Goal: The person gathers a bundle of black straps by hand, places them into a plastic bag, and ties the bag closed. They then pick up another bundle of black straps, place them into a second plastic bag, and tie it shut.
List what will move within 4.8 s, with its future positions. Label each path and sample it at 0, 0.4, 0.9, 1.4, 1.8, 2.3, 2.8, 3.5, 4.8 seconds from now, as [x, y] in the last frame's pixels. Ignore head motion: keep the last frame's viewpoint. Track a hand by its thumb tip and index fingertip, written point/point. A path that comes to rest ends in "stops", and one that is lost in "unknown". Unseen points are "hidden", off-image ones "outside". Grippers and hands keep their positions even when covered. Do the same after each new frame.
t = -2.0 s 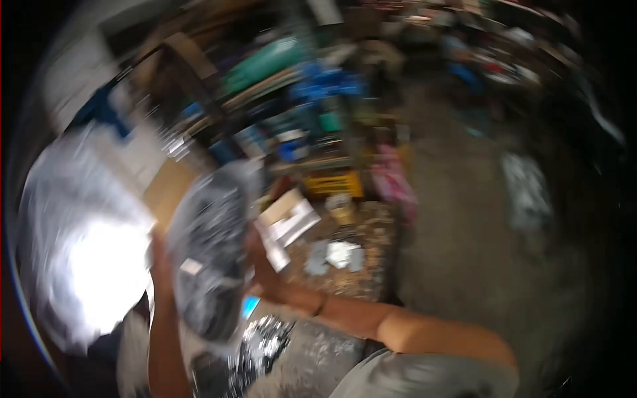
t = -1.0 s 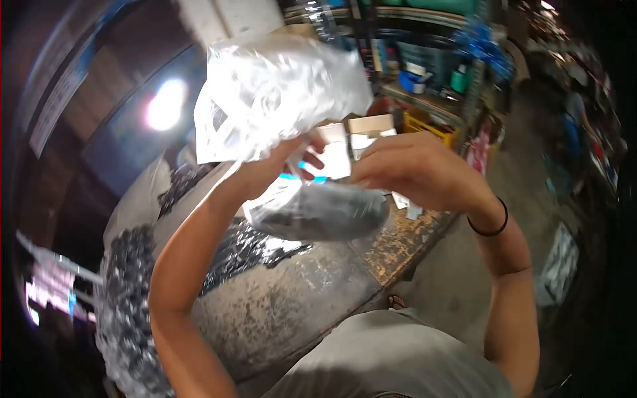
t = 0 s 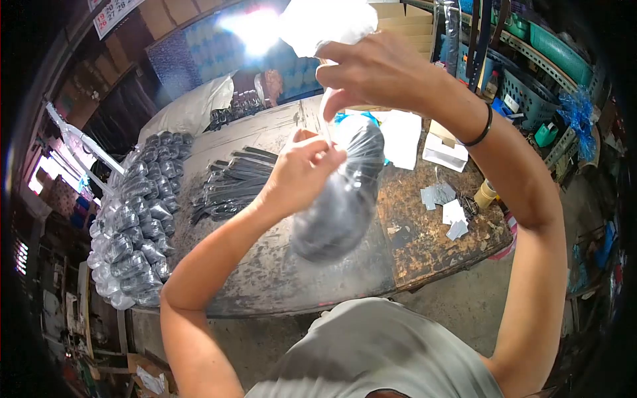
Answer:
clear plastic bag filled with black straps: [338, 199] [326, 233] [324, 226] [374, 85] [305, 248] [333, 264] [337, 265] [249, 247] [165, 278]
left hand: [343, 156]/[338, 158] [338, 199]/[346, 200] [339, 195]/[339, 193] [356, 90]/[363, 90] [307, 200]/[309, 197] [328, 240]/[329, 239] [330, 254]/[329, 253] [260, 263]/[261, 260] [175, 333]/[167, 338]
right hand: [334, 113]/[343, 82] [354, 144]/[362, 106] [366, 159]/[378, 152] [364, 145]/[357, 155] [337, 192]/[334, 191] [327, 234]/[326, 237] [337, 258]/[334, 251] [272, 260]/[266, 248] [247, 345]/[247, 312]

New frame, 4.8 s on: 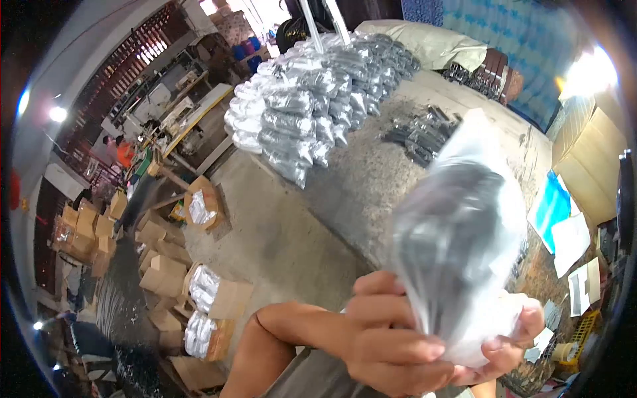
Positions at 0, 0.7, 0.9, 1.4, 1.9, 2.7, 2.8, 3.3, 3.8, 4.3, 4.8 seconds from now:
clear plastic bag filled with black straps: [460, 239] [320, 72] [313, 57] [324, 62] hidden hidden hidden hidden hidden hidden hidden
empty clear plastic bag: hidden hidden hidden hidden [570, 243] [570, 243] [570, 243] [570, 243] [571, 240] [585, 244] [590, 254]
left hand: [440, 324]/[436, 331] [330, 57]/[326, 48] [301, 91]/[298, 82] [293, 151]/[286, 145] [345, 183]/[340, 166] [458, 281]/[467, 261] [443, 281]/[454, 262] [364, 258]/[355, 253] [545, 276]/[548, 264] [556, 276]/[562, 259] [595, 245]/[596, 241]
right hand: [439, 348]/[481, 329] [352, 94]/[353, 89] [341, 59]/[339, 58] [348, 74]/[360, 76] [407, 274]/[419, 268] [456, 308]/[474, 298] [469, 328]/[486, 323] [549, 311]/[549, 311] [561, 264]/[562, 264] [595, 250]/[592, 251] [604, 256]/[609, 249]

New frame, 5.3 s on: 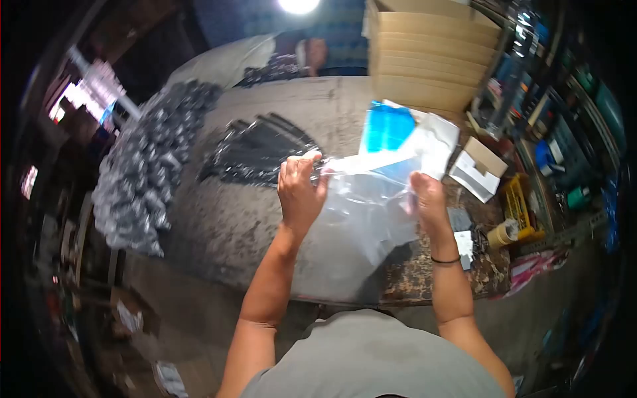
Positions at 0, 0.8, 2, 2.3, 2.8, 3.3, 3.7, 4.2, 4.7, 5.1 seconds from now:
empty clear plastic bag: [368, 209] [308, 237] [379, 125] [431, 151] [445, 161] stops
bundle of black straps: hidden hidden hidden hidden hidden hidden [263, 175] [231, 186] [256, 205] [273, 201]
left hand: [330, 170]/[318, 162] [242, 232]/[237, 231] [355, 155]/[356, 150] [406, 156]/[405, 138] [316, 275]/[312, 271] [295, 239]/[300, 240] [288, 203]/[309, 201] [215, 207]/[220, 197] [268, 206]/[275, 208] [294, 187]/[303, 191]
right hand: [405, 179]/[405, 191] [322, 220]/[327, 221] [457, 171]/[451, 151] [481, 171]/[475, 154] [448, 190]/[451, 176] [319, 208]/[315, 193] [297, 198]/[302, 184] [322, 175]/[326, 171] [318, 173]/[329, 165] [318, 174]/[324, 164]

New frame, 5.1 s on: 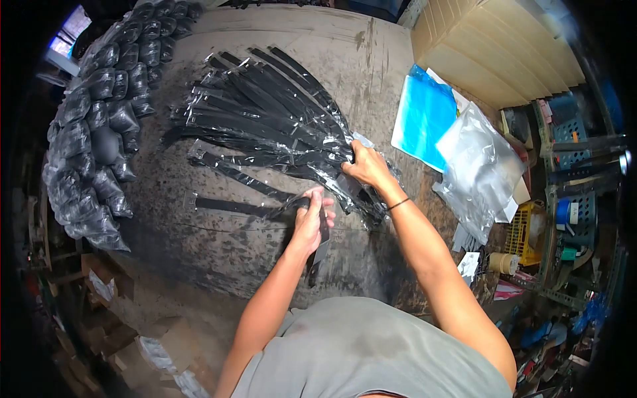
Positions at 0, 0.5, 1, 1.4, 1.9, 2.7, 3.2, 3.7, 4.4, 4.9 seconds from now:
bundle of black straps: [279, 204] [265, 175] [174, 225] [180, 223] [177, 243] [244, 243] [244, 196] [268, 209] [374, 280] [416, 328]
left hand: [314, 191]/[321, 189] [266, 182]/[283, 173] [149, 266]/[158, 232] [162, 263]/[164, 227] [160, 296]/[150, 256] [282, 230]/[288, 206] [263, 214]/[278, 166] [303, 235]/[320, 202] [329, 290]/[426, 254] [413, 347]/[465, 305]
right hand: [346, 166]/[352, 150] [323, 212]/[323, 188] [340, 160]/[345, 144] [318, 180]/[332, 155] [329, 145]/[335, 130] [321, 157]/[331, 138] [297, 234]/[317, 205] [329, 240]/[338, 206] [410, 291]/[425, 252] [440, 313]/[447, 286]

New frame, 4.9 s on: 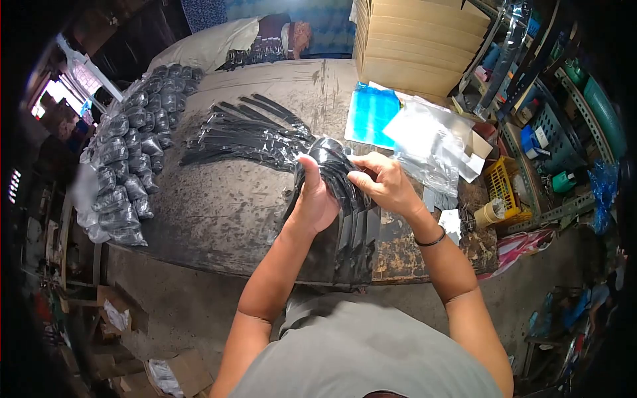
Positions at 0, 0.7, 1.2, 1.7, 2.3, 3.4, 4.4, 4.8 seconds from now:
bundle of black straps: [328, 184] [296, 150] [288, 150] [311, 123] [312, 142] [324, 107] [304, 123] [322, 137]
left hand: [296, 154]/[358, 153] [257, 149]/[314, 118] [342, 159]/[347, 144] [334, 111]/[292, 61] [283, 130]/[324, 111] [349, 127]/[311, 98] [271, 115]/[305, 83] [314, 169]/[342, 137]
right hand: [352, 177]/[352, 160] [316, 166]/[324, 122] [323, 120]/[305, 94] [331, 83]/[313, 71] [339, 92]/[322, 62] [350, 63]/[325, 51] [335, 83]/[316, 56] [325, 82]/[311, 54]

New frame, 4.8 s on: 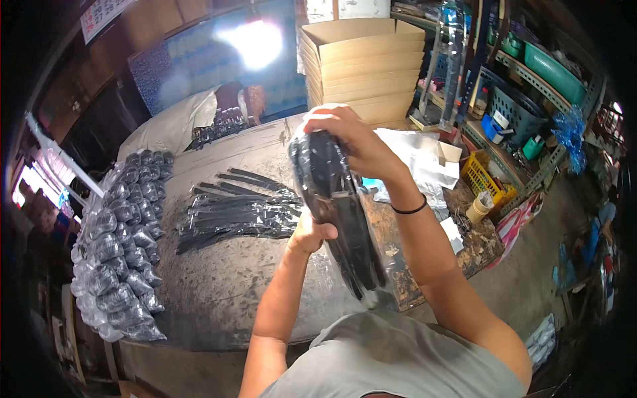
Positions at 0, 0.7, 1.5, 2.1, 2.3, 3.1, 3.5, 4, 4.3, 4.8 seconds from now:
bundle of black straps: [333, 202] [288, 190] [277, 199] [301, 204] [304, 202] [311, 190] [299, 188] [298, 196] [302, 194] [304, 204]
left hand: [335, 233]/[344, 195] [310, 220]/[307, 187] [298, 206]/[297, 176] [313, 236]/[316, 194] [327, 232]/[326, 197] [333, 209]/[328, 188] [320, 205]/[315, 187] [312, 207]/[314, 190] [310, 200]/[311, 185] [332, 224]/[328, 190]
right hand: [323, 151]/[307, 129] [277, 147]/[241, 136] [285, 144]/[241, 145] [286, 144]/[248, 143] [283, 149]/[254, 137] [308, 156]/[305, 127] [325, 128]/[301, 130] [318, 131]/[298, 131] [388, 162]/[369, 157] [406, 229]/[364, 228]

